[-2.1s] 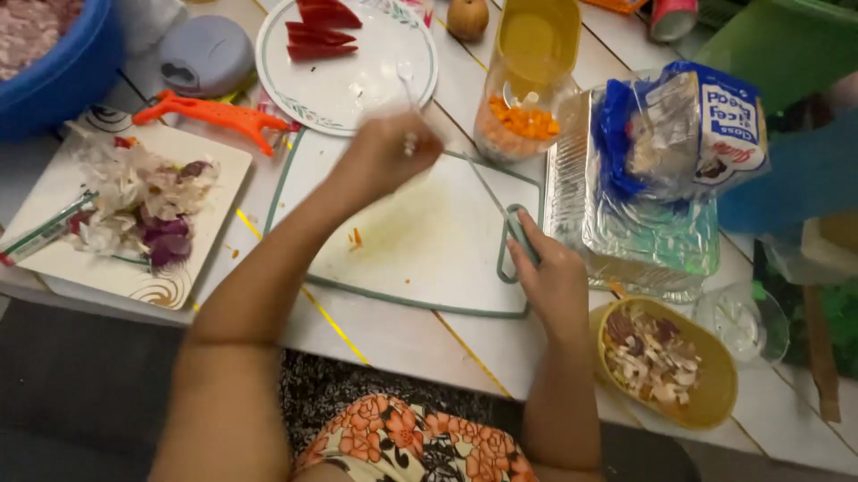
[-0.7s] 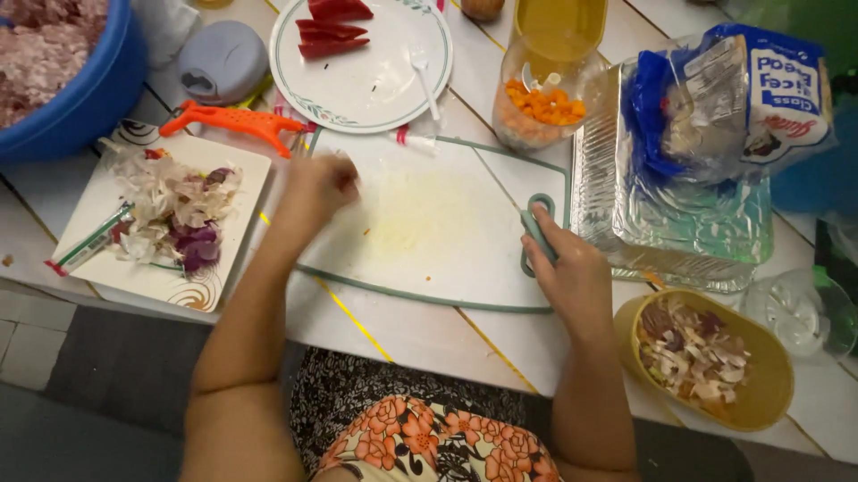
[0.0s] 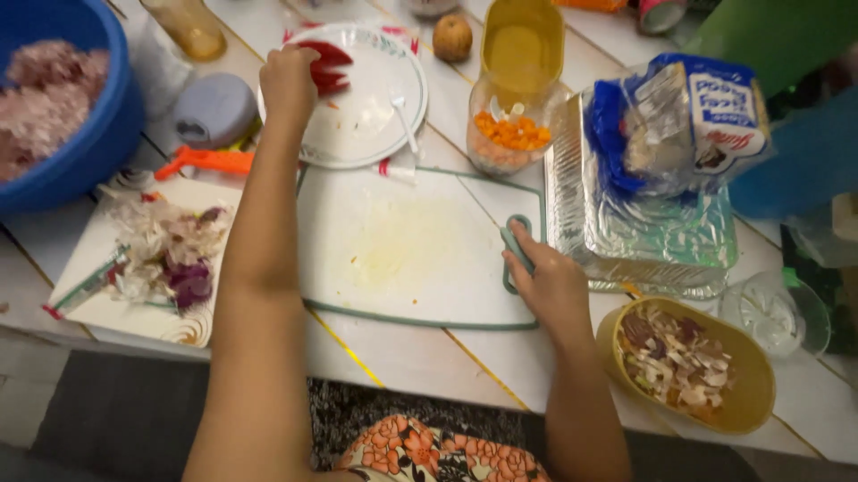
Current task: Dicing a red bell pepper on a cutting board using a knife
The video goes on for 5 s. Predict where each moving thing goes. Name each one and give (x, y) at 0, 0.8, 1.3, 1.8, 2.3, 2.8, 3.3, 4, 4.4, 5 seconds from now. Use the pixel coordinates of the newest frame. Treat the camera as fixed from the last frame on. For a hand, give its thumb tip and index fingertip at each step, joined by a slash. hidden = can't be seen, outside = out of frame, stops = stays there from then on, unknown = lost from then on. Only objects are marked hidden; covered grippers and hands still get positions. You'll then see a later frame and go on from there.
knife with green handle: (500, 228) (498, 226) (500, 216) (415, 282) (414, 287) (421, 288) (411, 298) (415, 291) stops
wide red bell pepper piece: (330, 72) (313, 75) (370, 219) (394, 270) (401, 270) stops
narrow red bell pepper piece: (330, 86) (311, 96) (358, 228) (373, 277) (372, 285) (365, 288) (376, 289) stops
left hand: (294, 74)/(317, 55) (300, 87)/(302, 75) (364, 228)/(348, 180) (379, 263)/(376, 244) (378, 280)/(366, 234) (376, 278)/(349, 238) (380, 275)/(373, 243) (372, 287)/(361, 265) (388, 290)/(369, 261) (387, 293)/(372, 264)
right hand: (510, 257)/(513, 225) (506, 256)/(511, 226) (510, 247)/(512, 211) (436, 332)/(428, 299) (433, 331)/(423, 297) (441, 324)/(432, 291) (431, 343)/(419, 305) (434, 327)/(422, 296) stops

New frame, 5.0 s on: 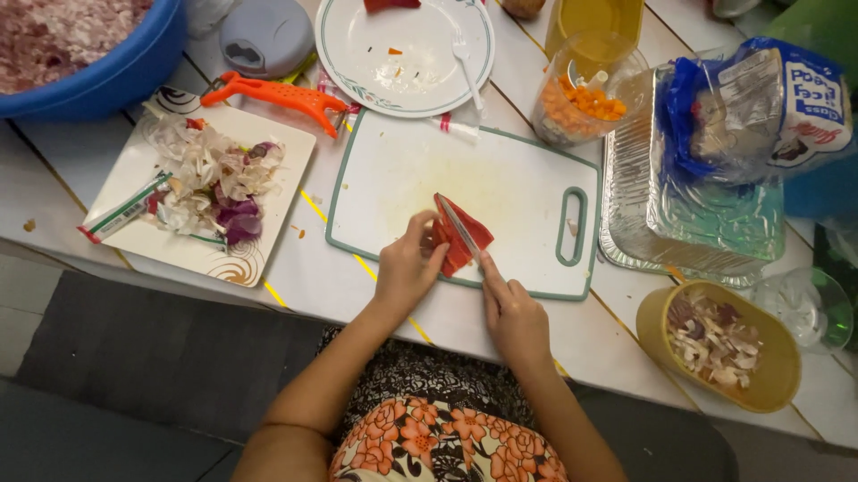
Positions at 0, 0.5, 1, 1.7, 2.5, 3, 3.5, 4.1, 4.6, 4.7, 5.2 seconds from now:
knife with green handle: (472, 246) (485, 277) (485, 283) (477, 279) (490, 269) (467, 261) (456, 259) (443, 257) (455, 247) stops
wide red bell pepper piece: (468, 226) (468, 226) (468, 226) (468, 226) (475, 223) (487, 212) stops
narrow red bell pepper piece: (449, 246) (450, 241) (448, 240) (437, 237) (422, 234) (433, 237) stops
left hand: (447, 247)/(439, 216) (457, 256)/(444, 203) (456, 254)/(446, 205) (459, 256)/(467, 236) (428, 235)/(400, 187) (399, 223)/(400, 188) (455, 180)/(467, 150) (423, 155)/(441, 110) (416, 139)/(433, 105) (413, 138)/(432, 104) (419, 146)/(438, 111)
right hand: (486, 287)/(479, 254) (499, 321)/(496, 281) (503, 328)/(494, 290) (505, 326)/(481, 289) (501, 308)/(491, 274) (482, 306)/(477, 269) (473, 306)/(455, 260) (468, 297)/(446, 260) (471, 292)/(462, 255) stops

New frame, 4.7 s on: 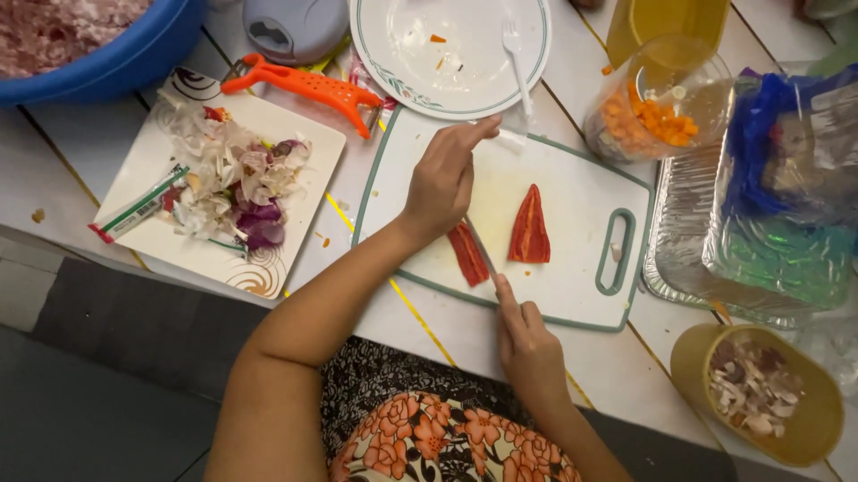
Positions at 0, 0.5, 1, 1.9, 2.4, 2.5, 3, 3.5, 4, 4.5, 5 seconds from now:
knife with green handle: (491, 268) (491, 271) (483, 271) (485, 275) (486, 271) (493, 267) (501, 277) (502, 273) (499, 279) (489, 275) (479, 249)
left hand: (463, 153)/(493, 122) (468, 160)/(498, 128) (461, 160)/(493, 127) (526, 211)/(575, 179) (523, 208)/(569, 172) (530, 199)/(572, 159) (469, 238)/(477, 224) (464, 243)/(453, 221) (461, 245)/(449, 234) (457, 243)/(456, 225) (463, 239)/(450, 231)
right hand: (508, 317)/(500, 280) (510, 316)/(499, 281) (503, 319)/(490, 282) (510, 320)/(486, 282) (512, 307)/(484, 275) (503, 315)/(494, 265) (507, 311)/(505, 262) (517, 325)/(511, 284) (511, 324)/(506, 282) (514, 342)/(494, 284) (487, 303)/(486, 257)

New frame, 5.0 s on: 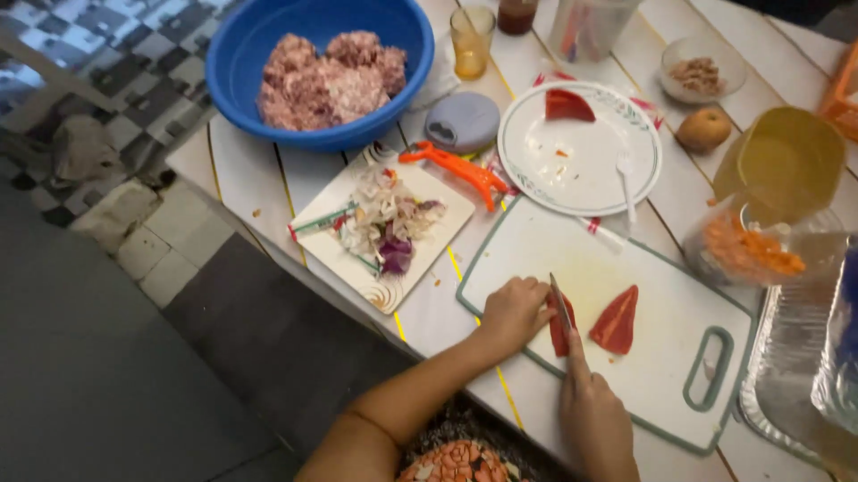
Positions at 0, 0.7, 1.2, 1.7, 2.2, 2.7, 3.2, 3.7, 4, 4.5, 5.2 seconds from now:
knife with green handle: (568, 325) (565, 308) (560, 299) (564, 291) (575, 356) (572, 355) (571, 350) (573, 341) (584, 380) (583, 387) (593, 388)
left hand: (555, 313)/(545, 303) (550, 312)/(548, 307) (548, 310)/(550, 304) (553, 309)/(551, 306) (552, 307)/(543, 311) (551, 310)/(546, 310) (549, 312)/(544, 315) (543, 312)/(545, 315) (543, 309)/(543, 314) (548, 313)/(544, 312) (561, 339)/(574, 327)
right hand: (567, 378)/(573, 334) (573, 363)/(568, 312) (572, 360)/(562, 305) (580, 343)/(566, 296) (605, 441)/(582, 375) (600, 427)/(574, 372) (596, 417)/(571, 360) (591, 414)/(571, 350) (605, 451)/(587, 394) (598, 466)/(584, 400) (604, 444)/(602, 398)

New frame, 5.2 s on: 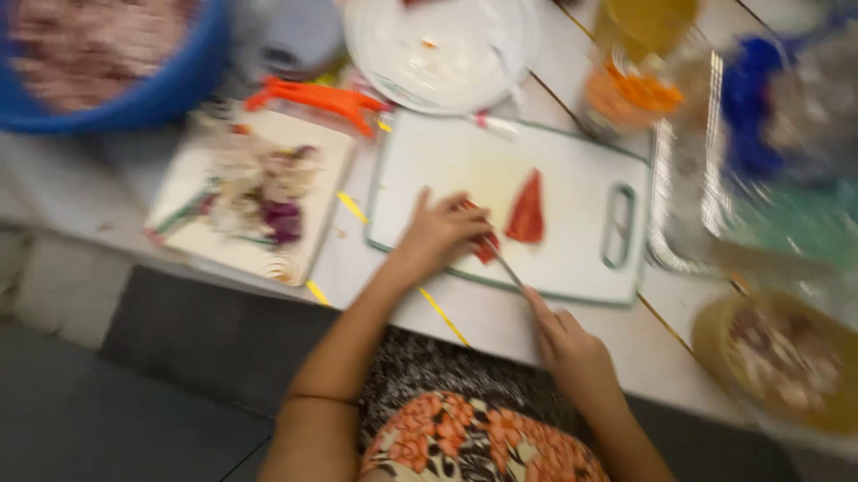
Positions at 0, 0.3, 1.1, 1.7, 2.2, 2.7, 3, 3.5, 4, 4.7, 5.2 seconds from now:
knife with green handle: (519, 285) (515, 283) (522, 286) (527, 299) (493, 251) (515, 271) (518, 270) (522, 266) (522, 266) (524, 269) (517, 260)
thin red bell pepper strip: hidden hidden hidden hidden hidden hidden hidden hidden (490, 214) (491, 223) (481, 196)
left hand: (480, 249)/(490, 233) (482, 250)/(490, 226) (479, 252)/(489, 231) (473, 251)/(490, 225) (481, 252)/(475, 247) (487, 257)/(473, 224) (495, 261)/(470, 202) (494, 265)/(481, 218) (491, 231)/(456, 205) (479, 238)/(471, 211) (487, 230)/(489, 215)
right hand: (540, 331)/(528, 292) (560, 328)/(522, 290) (534, 314)/(526, 273) (541, 334)/(532, 289) (508, 294)/(491, 251) (524, 306)/(520, 263) (528, 307)/(527, 266) (532, 304)/(532, 264) (533, 305)/(532, 265) (535, 309)/(534, 268) (525, 306)/(524, 267)

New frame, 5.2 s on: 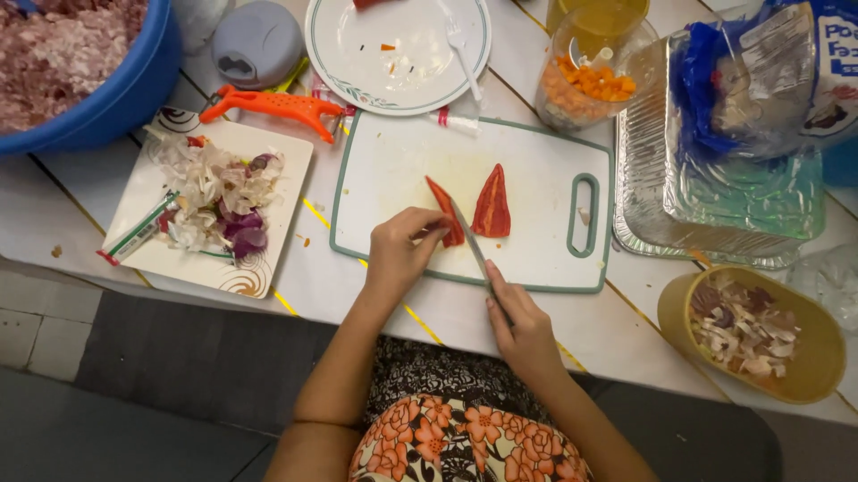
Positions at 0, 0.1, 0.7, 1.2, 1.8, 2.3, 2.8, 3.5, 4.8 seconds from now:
knife with green handle: (480, 260) (475, 260) (473, 263) (469, 258) (471, 253) (462, 251) (452, 246) stops
narrow red bell pepper piece: (449, 228) (447, 229) (439, 247) (451, 247) (421, 224) (427, 227) stops
thin red bell pepper strip: (440, 198) (434, 198) (468, 218) (481, 211) (486, 199) stops
left hand: (448, 232)/(448, 216) (447, 232)/(450, 220) (439, 233)/(449, 230) (444, 239)/(450, 237) (409, 241)/(408, 221) (418, 245)/(428, 219) (392, 174)/(399, 151) (470, 148)/(490, 130) (471, 162)/(494, 133)
right hand: (492, 305)/(487, 266) (489, 305)/(483, 268) (486, 305)/(478, 266) (484, 300)/(468, 260) (487, 299)/(477, 257) (477, 292)/(469, 251) (470, 285)/(456, 249) (471, 288)/(448, 254) (470, 284)/(448, 248)

